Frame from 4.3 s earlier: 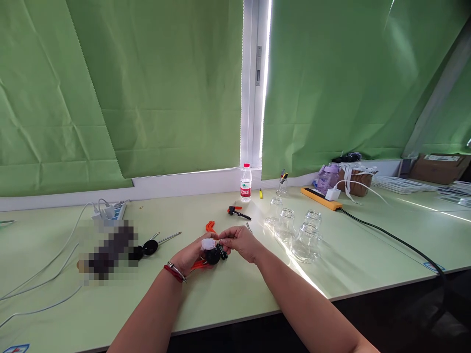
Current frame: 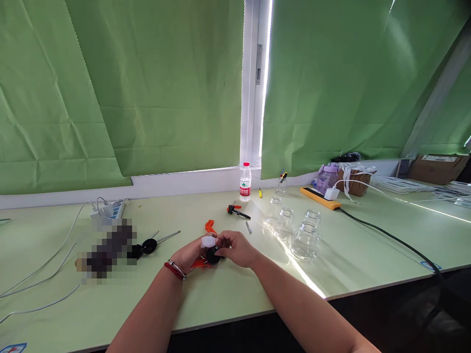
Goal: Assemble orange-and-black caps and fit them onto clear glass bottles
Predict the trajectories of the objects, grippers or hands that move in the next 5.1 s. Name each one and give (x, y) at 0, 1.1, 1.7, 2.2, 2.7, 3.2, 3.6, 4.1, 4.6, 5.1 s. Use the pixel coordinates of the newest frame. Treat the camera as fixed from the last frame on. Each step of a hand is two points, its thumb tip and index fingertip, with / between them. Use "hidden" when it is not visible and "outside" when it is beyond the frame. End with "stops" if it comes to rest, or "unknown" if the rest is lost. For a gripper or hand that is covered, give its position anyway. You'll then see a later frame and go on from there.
black cap assembly with orange lever and black handle: (210, 256) (210, 255) (218, 226) (218, 219) stops
round black cap with metal tube: (149, 246) (149, 246) (149, 246) (149, 246) (150, 245) (160, 244) (164, 243) (195, 229) (208, 233) (210, 236)
curved orange lever: (210, 225) (210, 225) (210, 225) (210, 225) (210, 225) (212, 225) (216, 221) (238, 215) (231, 227) (229, 229)
left hand: (216, 241)/(218, 244) (216, 241)/(220, 246) (224, 246)/(211, 212) (199, 239)/(191, 222) (162, 235)/(159, 232) (173, 239)/(171, 237) (174, 242)/(172, 237) (198, 232)/(200, 223) (215, 236)/(211, 223) (219, 240)/(218, 232)
right hand: (216, 255)/(220, 249) (214, 253)/(217, 245) (220, 232)/(221, 236) (229, 223)/(229, 223) (225, 224)/(223, 223) (223, 232)/(221, 233) (224, 228)/(225, 230) (240, 224)/(238, 220) (233, 233)/(230, 231) (234, 235)/(229, 233)

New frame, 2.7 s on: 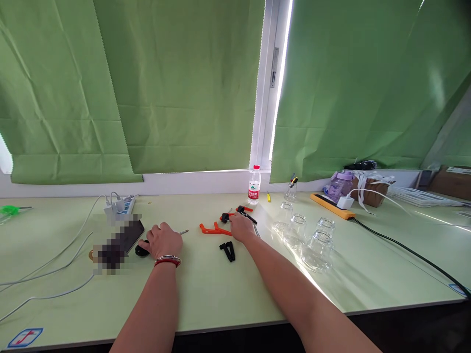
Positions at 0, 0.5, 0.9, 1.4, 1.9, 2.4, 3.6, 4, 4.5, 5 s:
round black cap with metal tube: (161, 242) (171, 242) (174, 241) (206, 229) (220, 234) (223, 238) (215, 235) stops
curved orange lever: (222, 230) (225, 227) (232, 223) (257, 219) (251, 231) (251, 233) (234, 231) (229, 231) stops
left hand: (171, 233)/(168, 229) (182, 237)/(180, 235) (182, 240)/(181, 236) (207, 232)/(210, 223) (224, 238)/(221, 225) (229, 242)/(228, 233) (210, 225)/(217, 226) (207, 228)/(211, 227) stops
right hand: (233, 226)/(232, 224) (231, 233)/(229, 235) (233, 230)/(234, 232) (250, 228)/(247, 223) (244, 236)/(239, 234) (244, 238)/(239, 236) (243, 236)/(242, 234) (262, 234)/(256, 232) stops

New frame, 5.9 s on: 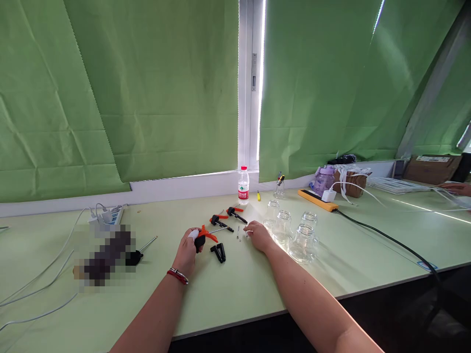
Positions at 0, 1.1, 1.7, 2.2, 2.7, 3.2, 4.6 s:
round black cap with metal tube: (199, 240) (209, 243) (216, 249) (212, 246) (212, 248) (206, 242) (201, 241)
curved orange lever: (209, 234) (219, 236) (218, 242) (215, 240) (213, 238) (211, 236) (210, 236)
black plastic handle: (222, 251) (222, 251) (222, 251) (222, 251) (222, 251) (222, 251) (215, 243)
small metal spring: (246, 229) (239, 213) (217, 232) hidden hidden hidden hidden
left hand: (197, 233)/(202, 231) (207, 231)/(216, 231) (215, 236)/(222, 243) (209, 233)/(216, 239) (216, 243)/(220, 242) (212, 234)/(213, 239) (205, 229)/(210, 232)
right hand: (250, 232)/(243, 232) (240, 216)/(238, 212) (217, 228)/(217, 227) (211, 253)/(205, 243) (211, 255)/(203, 254) (235, 220)/(232, 221) (221, 248)/(220, 247)

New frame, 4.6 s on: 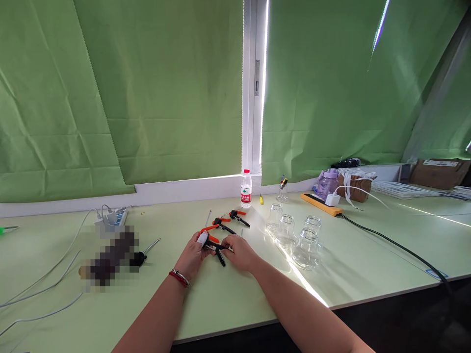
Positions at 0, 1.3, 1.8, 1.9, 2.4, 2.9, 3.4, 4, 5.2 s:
round black cap with metal tube: (204, 243) (206, 235) (209, 231) (209, 232) (214, 234) (215, 236) (215, 237) (214, 236) (210, 242)
left hand: (208, 232)/(213, 235) (214, 239)/(205, 221) (224, 256)/(205, 218) (224, 258)/(207, 220) (227, 262)/(212, 222) (226, 261)/(216, 223) (227, 260)/(219, 227) (229, 258)/(217, 229) (223, 258)/(214, 228)
right hand: (224, 251)/(222, 250) (215, 251)/(215, 249) (221, 247)/(218, 245) (220, 248)/(219, 246) (219, 248)/(219, 247) (220, 248)/(220, 247) (220, 248)/(219, 248) (221, 246)/(218, 248) (242, 245)/(244, 244)

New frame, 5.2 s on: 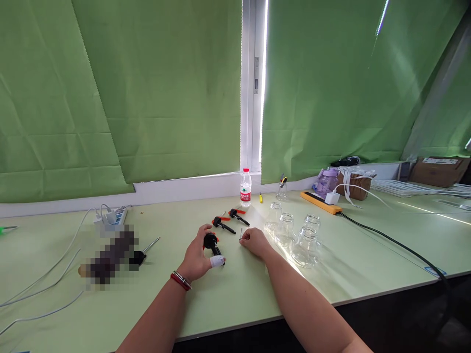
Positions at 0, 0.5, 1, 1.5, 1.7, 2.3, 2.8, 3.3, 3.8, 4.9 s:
round black cap with metal tube: (210, 241) (210, 245) (211, 256) stops
tiny metal screw: (241, 240) (242, 241) (218, 249) hidden hidden hidden hidden hidden hidden hidden
left hand: (222, 257)/(214, 227) (221, 260)/(216, 232) (219, 265)/(222, 245) (217, 267)/(223, 249) (218, 269)/(223, 249) (216, 271)/(224, 249) (217, 270)/(223, 249) (215, 271)/(222, 247) stops
right hand: (242, 243)/(244, 242) (244, 244)/(243, 244) (221, 254)/(217, 253) (218, 260)/(215, 264) (218, 261)/(215, 265) (217, 263)/(217, 267) (217, 263)/(216, 267) (215, 262)/(216, 265) (214, 262)/(215, 266) (218, 258)/(209, 261)

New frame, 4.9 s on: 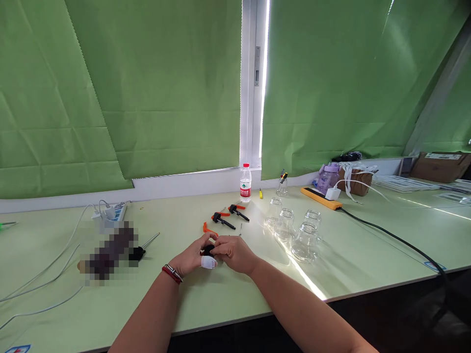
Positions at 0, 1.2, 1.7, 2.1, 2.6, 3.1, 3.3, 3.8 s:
right hand: (217, 253)/(209, 257) (216, 256)/(210, 252) (218, 259)/(216, 254) (218, 258)/(218, 254) (217, 258)/(217, 254) (219, 253)/(218, 255) (218, 254)/(219, 256) (219, 251)/(215, 254)

